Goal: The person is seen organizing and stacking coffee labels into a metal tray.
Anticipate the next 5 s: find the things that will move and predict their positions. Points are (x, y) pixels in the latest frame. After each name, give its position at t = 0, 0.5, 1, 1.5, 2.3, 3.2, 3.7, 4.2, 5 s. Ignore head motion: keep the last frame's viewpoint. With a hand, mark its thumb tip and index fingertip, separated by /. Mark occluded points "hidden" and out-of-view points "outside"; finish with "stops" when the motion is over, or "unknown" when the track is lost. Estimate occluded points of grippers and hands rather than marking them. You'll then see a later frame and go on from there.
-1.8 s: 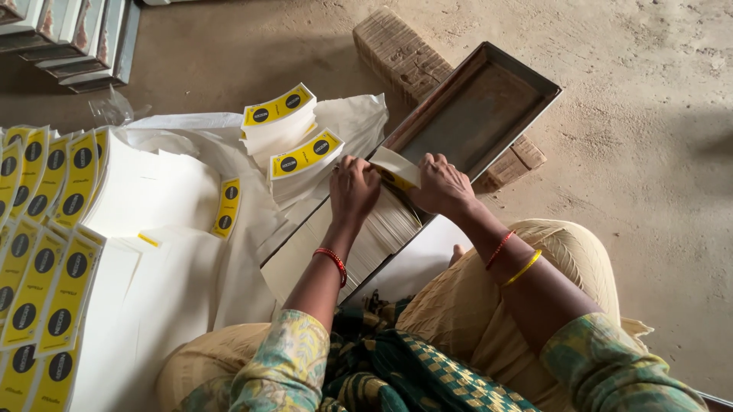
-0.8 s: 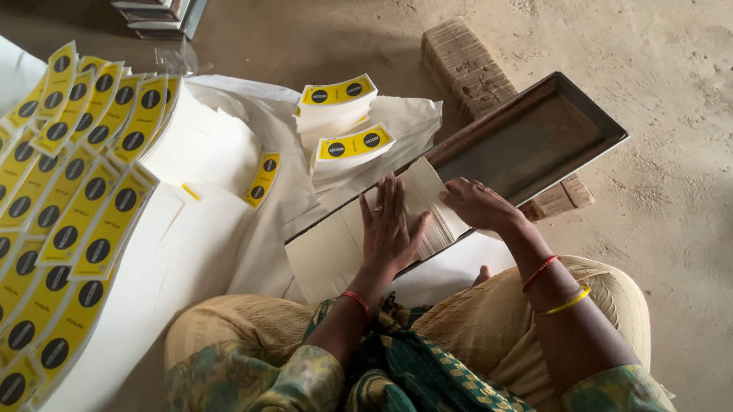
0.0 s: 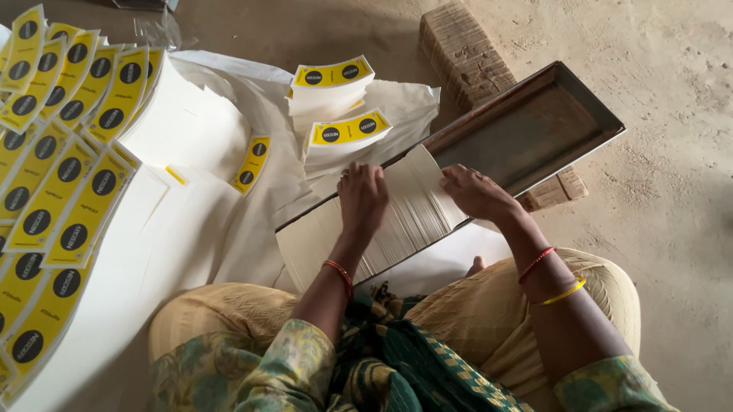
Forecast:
bundle of yellow coffee labels: (348, 133) (348, 133) (348, 133) (348, 133) (348, 133) (348, 133) (348, 133) (367, 139) (369, 157)
left hand: (375, 173)/(373, 169) (397, 154)/(395, 143) (422, 150)/(420, 141) (452, 174)/(422, 140) (388, 199)/(353, 173) (344, 192)/(324, 172) (341, 222)/(317, 203) (380, 179)/(369, 174) (391, 175)/(370, 144)
right hand: (442, 179)/(447, 173) (444, 176)/(447, 172) (446, 173)/(445, 172) (452, 181)/(449, 181) (447, 166)/(448, 180) (427, 171)/(452, 142) (392, 169)/(389, 126) (358, 168)/(350, 131) (362, 171)/(355, 128)

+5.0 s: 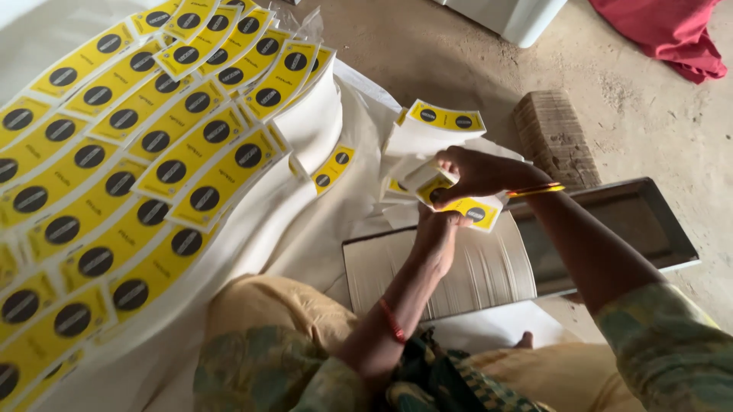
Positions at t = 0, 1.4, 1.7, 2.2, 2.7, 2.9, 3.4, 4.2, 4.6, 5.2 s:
bundle of yellow coffee labels: (449, 195) outside (235, 403) (272, 379) (265, 351) (267, 355) (235, 375) (245, 401) (255, 370) (546, 249)
left hand: (464, 218)/(448, 182) (299, 390)/(246, 336) (289, 409)/(232, 333) (280, 375)/(247, 318) (290, 356)/(253, 309) (283, 354)/(240, 310) (282, 368)/(226, 331) (272, 369)/(229, 329) (247, 383)/(227, 329) (317, 324)/(298, 280)
right hand: (438, 205)/(438, 162) outside outside/(202, 396) (294, 374)/(266, 326) (290, 361)/(264, 305) (294, 362)/(273, 305) outside/(179, 393) (289, 409)/(221, 345) (302, 377)/(275, 318) (533, 282)/(551, 231)

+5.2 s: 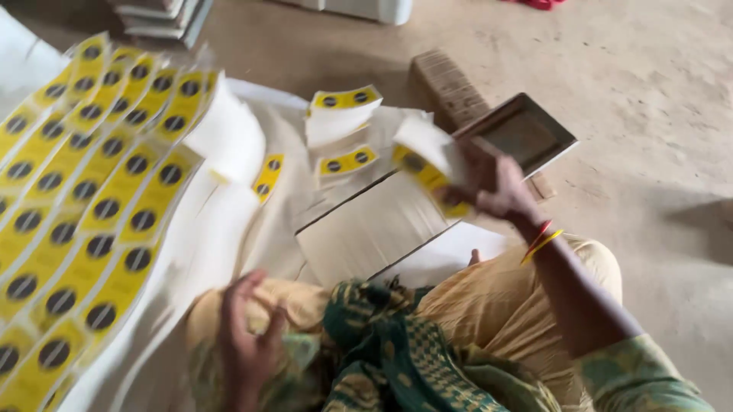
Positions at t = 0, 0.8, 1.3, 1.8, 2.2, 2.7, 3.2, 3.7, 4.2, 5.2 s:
bundle of yellow coffee labels: (433, 164) (466, 163) stops
bundle of yellow coffee labels: (347, 162) (347, 162) (347, 162) (347, 162) (346, 154) (329, 152) (244, 298) (233, 378) (222, 409) (197, 407)
left hand: (282, 302)/(252, 272) (333, 266)/(325, 238) (306, 224)/(301, 201) (299, 209)/(292, 201) (301, 204)/(297, 199) (308, 203)/(303, 200) (270, 310)/(249, 289) (256, 381)/(228, 343) (241, 380)/(213, 372) (251, 373)/(201, 357)
right hand: (440, 196)/(448, 152) (464, 189)/(485, 161) (430, 168)/(425, 143) (379, 142)/(387, 126) (364, 152)/(375, 153) (356, 156)/(361, 145) (295, 320)/(286, 252) (256, 389)/(211, 349) (262, 410)/(207, 378) outside/(155, 386)

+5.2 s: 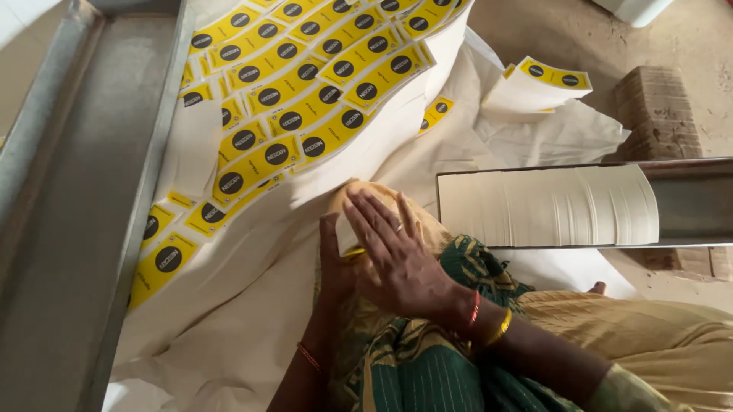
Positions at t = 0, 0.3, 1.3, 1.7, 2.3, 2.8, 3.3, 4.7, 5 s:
bundle of yellow coffee labels: (353, 238) (388, 231) (377, 229) (660, 164) (695, 199) (697, 202) (712, 191) (700, 188) (699, 188)
left hand: (371, 248)/(345, 212) (368, 239)/(361, 214) (346, 251)/(338, 223) (329, 237)/(315, 217) (369, 232)/(365, 225) (647, 170)/(654, 145) (667, 187)/(667, 146) (618, 180)/(606, 151) (640, 176)/(631, 148)
right hand: (370, 262)/(367, 196) (399, 251)/(378, 197) (398, 242)/(388, 203) (604, 190)/(635, 155) (651, 212)/(672, 210) (661, 208)/(654, 211) (677, 192)/(657, 204) (669, 194)/(651, 198) (666, 193)/(649, 198)

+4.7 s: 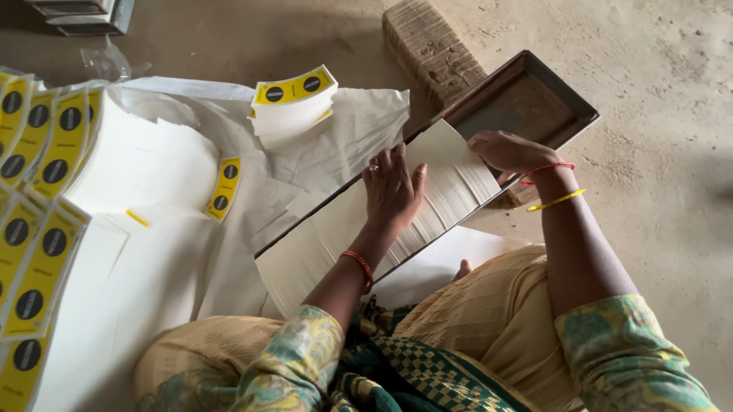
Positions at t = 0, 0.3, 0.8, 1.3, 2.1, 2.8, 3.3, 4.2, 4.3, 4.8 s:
left hand: (421, 165)/(397, 141) (438, 149)/(415, 125) (435, 149)/(415, 123) (464, 181)/(432, 139) (360, 183)/(355, 171) (388, 174)/(375, 157) (319, 216)/(309, 207) (261, 244)/(261, 237) (246, 249)/(256, 250) (242, 229)/(248, 234)

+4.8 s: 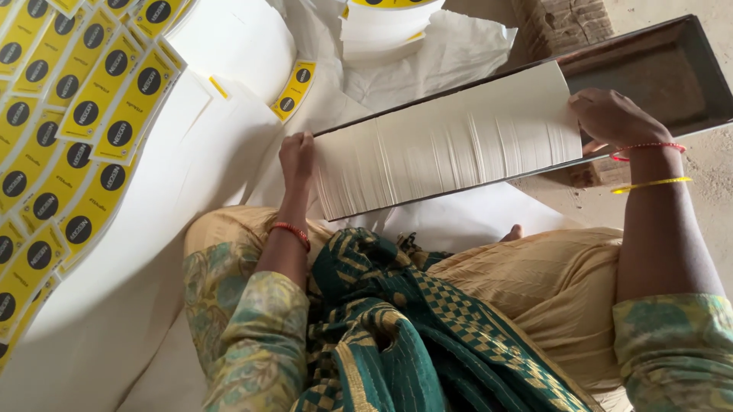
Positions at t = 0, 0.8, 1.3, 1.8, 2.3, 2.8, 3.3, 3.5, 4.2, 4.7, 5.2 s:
left hand: (307, 132)/(310, 141) (333, 136)/(338, 130) (390, 144)/(354, 115) (372, 148)/(331, 126) (399, 153)/(355, 124) (389, 132)/(357, 109) (364, 122)/(356, 122) (369, 121)/(361, 122) (411, 115)/(394, 104) (428, 101)/(414, 99) (444, 100)/(430, 90)

